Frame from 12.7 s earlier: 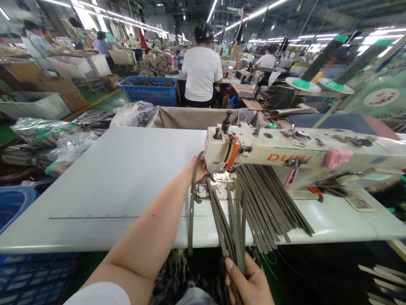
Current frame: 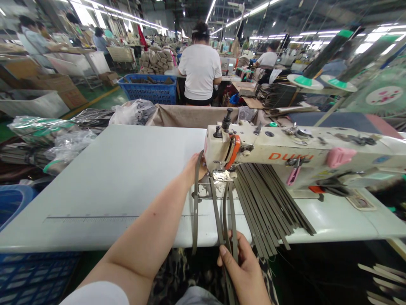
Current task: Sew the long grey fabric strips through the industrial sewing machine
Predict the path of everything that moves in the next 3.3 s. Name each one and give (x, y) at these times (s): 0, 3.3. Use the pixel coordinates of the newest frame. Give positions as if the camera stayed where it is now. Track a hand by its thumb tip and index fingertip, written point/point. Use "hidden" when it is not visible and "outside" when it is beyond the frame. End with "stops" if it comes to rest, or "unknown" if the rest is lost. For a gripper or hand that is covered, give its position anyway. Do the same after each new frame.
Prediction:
right hand: (220, 242)/(222, 236) (255, 217)/(257, 213)

